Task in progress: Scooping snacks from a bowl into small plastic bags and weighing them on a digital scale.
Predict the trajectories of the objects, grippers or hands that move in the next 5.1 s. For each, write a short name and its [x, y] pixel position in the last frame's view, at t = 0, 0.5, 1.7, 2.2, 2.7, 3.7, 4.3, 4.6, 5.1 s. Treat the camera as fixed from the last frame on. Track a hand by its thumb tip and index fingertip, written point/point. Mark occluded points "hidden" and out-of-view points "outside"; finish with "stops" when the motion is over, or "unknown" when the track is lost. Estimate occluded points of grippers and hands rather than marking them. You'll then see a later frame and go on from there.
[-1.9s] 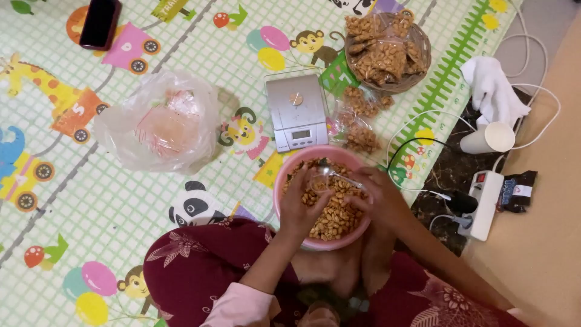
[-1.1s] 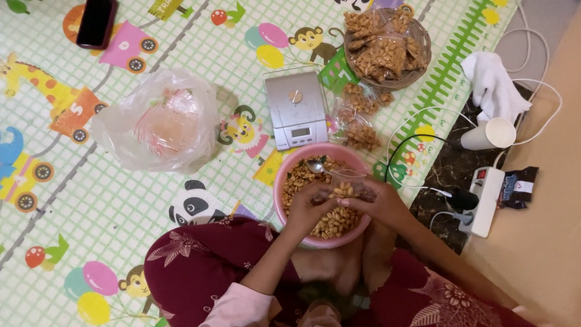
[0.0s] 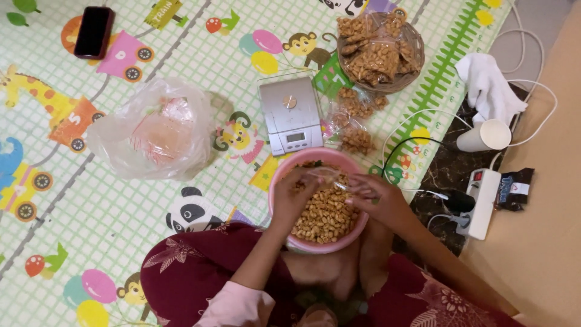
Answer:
metal spoon: [330, 180] [330, 180] [330, 180] [330, 180] [321, 177] [354, 177] [324, 174] stops
small clear plastic bag of snacks: [324, 181] [287, 98] [281, 104] [281, 104] [281, 104] [279, 110] [313, 202] [315, 208] [318, 223]
left hand: [321, 181]/[317, 175] [279, 97]/[279, 90] [260, 140]/[256, 127] [272, 136]/[266, 123] [280, 137]/[271, 119] [277, 129]/[278, 127] [322, 207]/[313, 201] [327, 214]/[319, 204] [323, 238]/[329, 212]
right hand: [349, 202]/[352, 175] [367, 186]/[369, 169] [366, 191]/[365, 177] [363, 197]/[359, 190] [333, 187]/[332, 184] [363, 177]/[360, 176] [328, 214]/[326, 209] [332, 213]/[329, 207] [338, 220]/[333, 222]

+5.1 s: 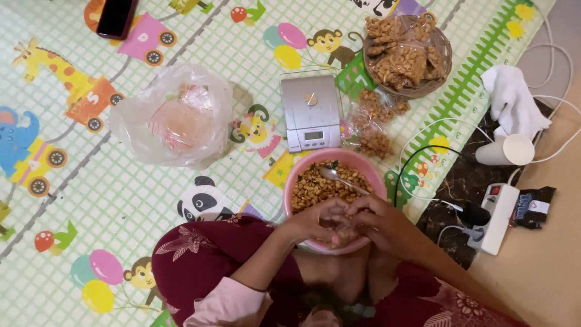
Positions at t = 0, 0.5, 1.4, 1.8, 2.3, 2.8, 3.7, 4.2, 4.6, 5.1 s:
metal spoon: [345, 182] [345, 182] [339, 172] [337, 184] [365, 179] [369, 173] [394, 184] [386, 193] stops
small clear plastic bag of snacks: [338, 226] [335, 228] [298, 179] [304, 179] [315, 183] [317, 185] [306, 103] stops
left hand: [340, 241]/[347, 215] [337, 237]/[348, 219] [300, 186]/[302, 162] [311, 192]/[305, 163] [331, 195]/[314, 163] [332, 194]/[318, 166] [304, 124]/[284, 101] [295, 136]/[274, 112] [300, 136]/[278, 110] [303, 136]/[281, 108]
right hand: [357, 224]/[352, 226] [358, 232]/[351, 228] [346, 190]/[341, 178] [344, 185]/[338, 183] [378, 183]/[368, 177] [384, 185]/[375, 182] [397, 193]/[390, 191] [390, 200]/[384, 197] stops

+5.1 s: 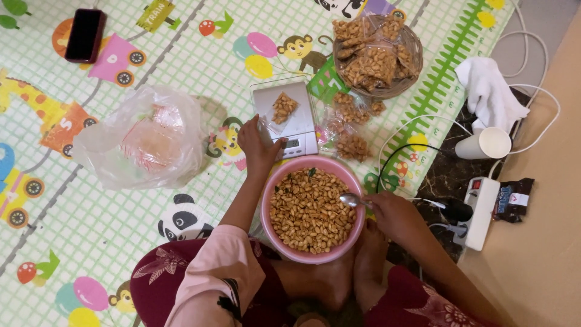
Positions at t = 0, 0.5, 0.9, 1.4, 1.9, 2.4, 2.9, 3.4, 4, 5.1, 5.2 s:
metal spoon: [363, 203] [360, 202] [354, 180] [301, 136] [298, 130] [308, 122] [336, 149] [334, 195] [341, 193] [300, 147] [299, 147]
left hand: [284, 142]/[259, 115] [282, 134]/[258, 112] [292, 124]/[274, 103] [297, 126]/[277, 107] [298, 124]/[278, 105] [299, 125]/[278, 106] [293, 132]/[267, 109] [257, 154]/[236, 142] [257, 154]/[238, 141] [281, 141]/[275, 127] [282, 142]/[277, 127]
right hand: [373, 203]/[365, 197] [370, 202]/[363, 194] [368, 185]/[365, 178] [304, 150]/[300, 136] [297, 140]/[293, 128] [320, 125]/[315, 121] [353, 149]/[348, 146] [345, 201]/[341, 196] [347, 197]/[346, 194] [309, 168]/[302, 158] [309, 168]/[301, 158]

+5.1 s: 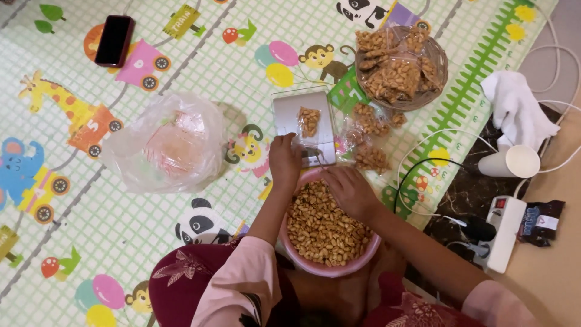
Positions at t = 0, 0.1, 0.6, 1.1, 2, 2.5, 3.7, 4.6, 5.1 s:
metal spoon: [320, 158] [318, 157] [319, 156] [319, 142] [335, 148] [364, 202] [365, 198] [329, 147] [329, 147]
left hand: [300, 149]/[295, 135] [301, 150]/[297, 135] [301, 138]/[301, 135] [306, 134]/[306, 132] [305, 134]/[305, 130] [289, 156]/[290, 153] [293, 169]/[290, 155] [310, 137]/[310, 134] [313, 132]/[313, 129]
right hand: [328, 179]/[321, 169] [327, 179]/[320, 168] [328, 176]/[319, 164] [325, 162]/[319, 148] [360, 153]/[350, 148] [381, 201]/[371, 201] [386, 204]/[375, 197] [338, 173]/[333, 160] [341, 173]/[336, 160]

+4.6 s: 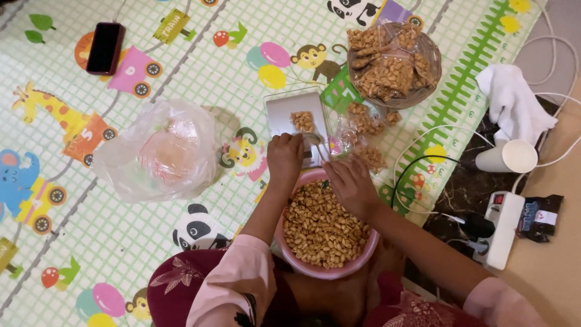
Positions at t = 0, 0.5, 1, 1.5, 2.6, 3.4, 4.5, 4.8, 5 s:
metal spoon: [320, 150] [316, 147] [316, 140] [315, 140] [314, 137] [325, 136] [354, 213] stops
left hand: [301, 140]/[301, 137] [304, 134]/[304, 131] [307, 134]/[305, 130] [304, 133]/[304, 130] [304, 133]/[304, 132] [303, 133]/[304, 133] [272, 166]/[274, 164] [274, 171]/[277, 181] [274, 168]/[278, 181]
right hand: [330, 176]/[324, 163] [332, 176]/[326, 163] [332, 161]/[324, 147] [326, 163]/[320, 150] [323, 158]/[319, 147] [345, 147]/[336, 141] [376, 207]/[366, 202] [374, 216]/[365, 207] [380, 210]/[372, 204]

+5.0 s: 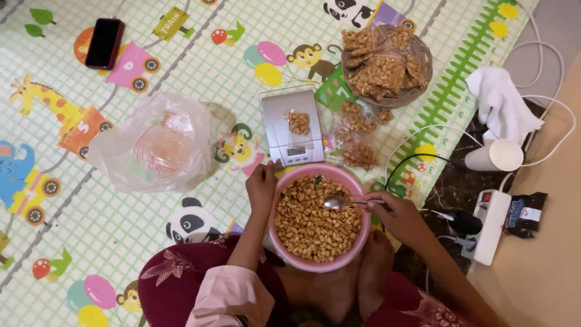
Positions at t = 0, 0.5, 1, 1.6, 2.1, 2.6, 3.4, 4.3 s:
small clear plastic bag of snacks: [298, 124] [298, 124] [299, 123] [328, 227] [328, 223] [350, 216] [377, 236] [391, 264]
left hand: [270, 164]/[273, 177] [275, 168]/[273, 165] [294, 138]/[295, 133] [319, 215]/[324, 207] [320, 210]/[326, 213] [351, 226]/[353, 208] [380, 247]/[392, 237] [391, 256]/[401, 251]
right hand: [372, 203]/[364, 197] [370, 211]/[365, 202] [380, 205]/[377, 183] outside [418, 273]/[404, 254] [387, 250]/[370, 233] [397, 240]/[392, 229] [406, 253]/[404, 252]

